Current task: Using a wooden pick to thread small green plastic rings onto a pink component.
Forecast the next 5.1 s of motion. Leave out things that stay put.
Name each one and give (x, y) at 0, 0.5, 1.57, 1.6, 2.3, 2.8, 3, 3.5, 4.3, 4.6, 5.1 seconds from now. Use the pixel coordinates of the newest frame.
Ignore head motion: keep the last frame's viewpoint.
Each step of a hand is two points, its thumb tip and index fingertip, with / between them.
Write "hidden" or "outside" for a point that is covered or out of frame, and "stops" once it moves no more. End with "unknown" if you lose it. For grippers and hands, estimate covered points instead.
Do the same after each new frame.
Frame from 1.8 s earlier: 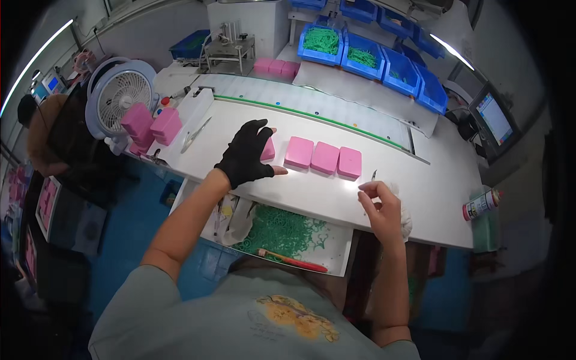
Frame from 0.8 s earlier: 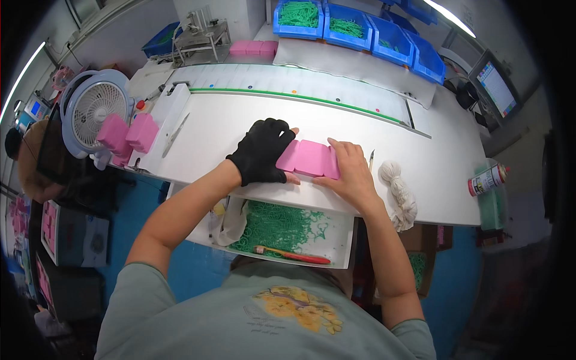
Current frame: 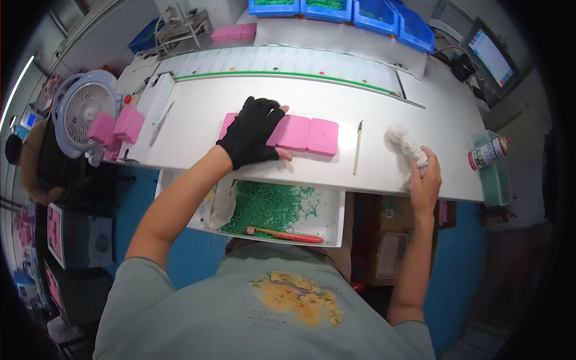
pink rubber mold block: (323, 137) (323, 137) (271, 214) (267, 212) (256, 211) (274, 213) (279, 203) (290, 200) (277, 211) (279, 215) (281, 220)
left hand: (285, 152)/(285, 108) (211, 173)/(212, 162) (281, 235)/(268, 198) (278, 233)/(264, 197) (268, 230)/(254, 196) (275, 232)/(278, 193) (280, 224)/(269, 188) (279, 210)/(281, 195) (280, 232)/(269, 194) (277, 227)/(275, 196) (275, 227)/(278, 199)
right hand: (414, 161)/(422, 148) (358, 155)/(365, 141) (293, 232)/(294, 205) (298, 226)/(299, 204) (311, 217)/(308, 214) (281, 207)/(272, 201) (284, 204)/(281, 194) (286, 206)/(282, 200) (294, 207)/(286, 209) (289, 212)/(286, 214) (289, 215)/(288, 217)

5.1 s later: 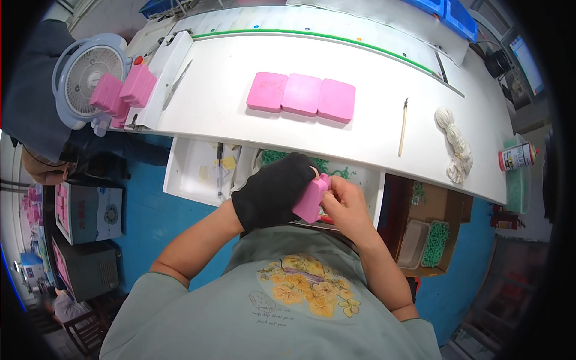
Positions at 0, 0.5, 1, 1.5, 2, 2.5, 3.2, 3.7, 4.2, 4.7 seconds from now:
pink rubber mold block: (311, 199) (310, 201) (290, 190) (297, 190) (288, 166) (286, 160) (291, 161) (287, 132) (281, 131) (281, 131)
pink U-shaped mold insert: hidden hidden (303, 200) (307, 195) (300, 167) (300, 158) (316, 166) (354, 166) (333, 181) (323, 180)
small green ring: (319, 194) (319, 198) (305, 202) (310, 196) (305, 167) (305, 157) (316, 158) (354, 158) (326, 180) (322, 179)
left hand: (306, 207)/(314, 176) (318, 225)/(312, 179) (241, 182)/(312, 156) (302, 209)/(310, 172) (275, 195)/(295, 139) (275, 176)/(287, 131) (282, 157)/(302, 140) (315, 164)/(269, 109) (322, 186)/(324, 174) (317, 183)/(318, 171)
right hand: (323, 195)/(320, 196) (329, 185)/(322, 190) (326, 197)/(323, 196) (325, 183)/(324, 186) (320, 178)/(331, 163) (314, 168)/(311, 176) (337, 159)/(335, 170) (369, 168)/(351, 181) (331, 184)/(330, 176) (329, 183)/(329, 177)

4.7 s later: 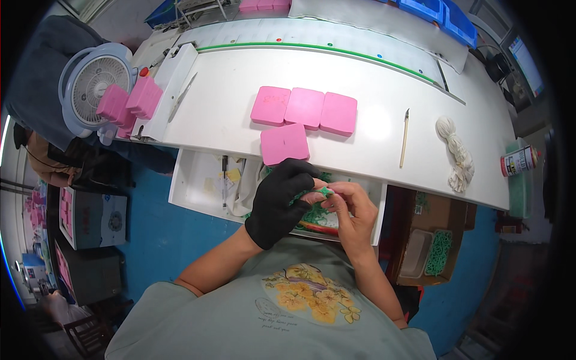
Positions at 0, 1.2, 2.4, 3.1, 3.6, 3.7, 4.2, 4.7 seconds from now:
pink U-shaped mold insert: (326, 193) (318, 198) (321, 215) (318, 204) (324, 193) (323, 192) (367, 175) (366, 153)
small green ring: (325, 192) (312, 193) (318, 209) (314, 200) (317, 190) (317, 190) (308, 191) (309, 191)
left hand: (319, 195)/(321, 184) (316, 200)/(317, 190) (313, 203)/(313, 200) (310, 194)/(309, 192) (311, 187)/(310, 182) (312, 187)/(311, 182) (303, 188)/(300, 180) (308, 191)/(305, 182)
right hand: (331, 195)/(332, 189) (331, 202)/(331, 197) (326, 195)/(324, 217) (333, 190)/(326, 212) (340, 191)/(330, 204) (339, 192)/(329, 205) (383, 180)/(376, 187) (365, 180)/(375, 165)

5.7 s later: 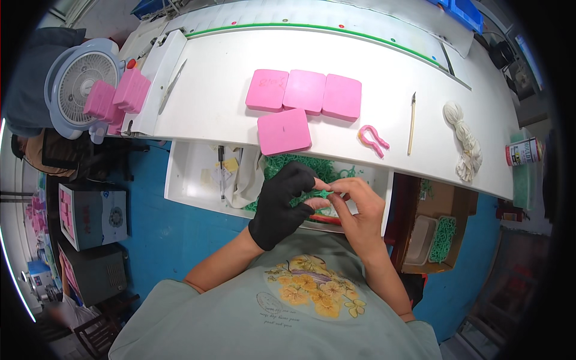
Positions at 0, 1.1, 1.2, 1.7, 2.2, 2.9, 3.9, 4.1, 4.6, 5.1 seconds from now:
wooden pick with metal tip: (411, 124) (413, 113) (433, 105) (383, 186) (375, 183) (367, 171) (374, 186) (373, 188) (367, 187) (367, 212)
left hand: (325, 204)/(322, 187) (321, 187)/(327, 180) (320, 187)/(326, 180) (318, 187)/(324, 179) (319, 190)/(324, 182) stops
right hand: (331, 196)/(333, 188) (431, 123)/(428, 114) (437, 126)/(436, 118) (359, 191)/(364, 181) (353, 190)/(359, 181) (351, 185)/(355, 176) (357, 190)/(357, 183) (356, 192)/(357, 185) (354, 192)/(357, 185) (349, 206)/(351, 195)

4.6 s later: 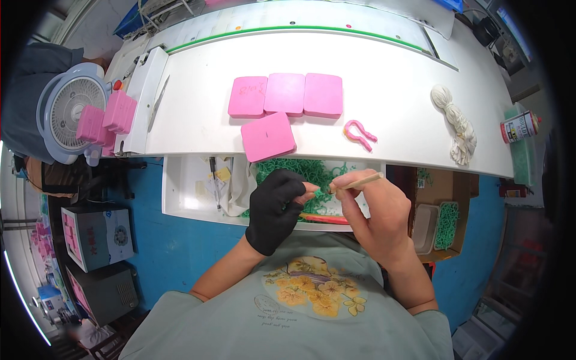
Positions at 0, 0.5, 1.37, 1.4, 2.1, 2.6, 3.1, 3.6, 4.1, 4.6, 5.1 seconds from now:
wooden pick with metal tip: (355, 184) (357, 209) (372, 187) (373, 186) (371, 194) (379, 186) (371, 200) (356, 192) (346, 225) (377, 210) (373, 193)
right hand: (342, 190)/(343, 183) (339, 205)/(338, 194) (359, 194)/(356, 189) (361, 192)/(359, 187) (355, 196)/(352, 189) (364, 189)/(365, 180) (349, 199)/(353, 191) (342, 199)/(345, 192) (336, 216)/(334, 207) (356, 201)/(357, 191) (351, 195)/(358, 190)

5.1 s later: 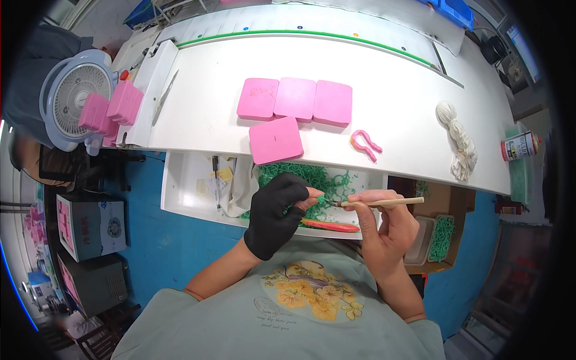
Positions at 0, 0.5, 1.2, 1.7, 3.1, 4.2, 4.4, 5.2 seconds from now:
wooden pick with metal tip: (376, 202) (363, 199) (348, 222) (374, 211) (374, 218) (368, 217) (366, 217) (360, 218)
right hand: (354, 204)/(361, 199) (346, 205)/(350, 200) (340, 216)/(336, 207) (353, 210)/(353, 202) (354, 209)/(355, 201) (349, 211)/(350, 203) (348, 212)/(349, 202) (349, 214)/(341, 205)

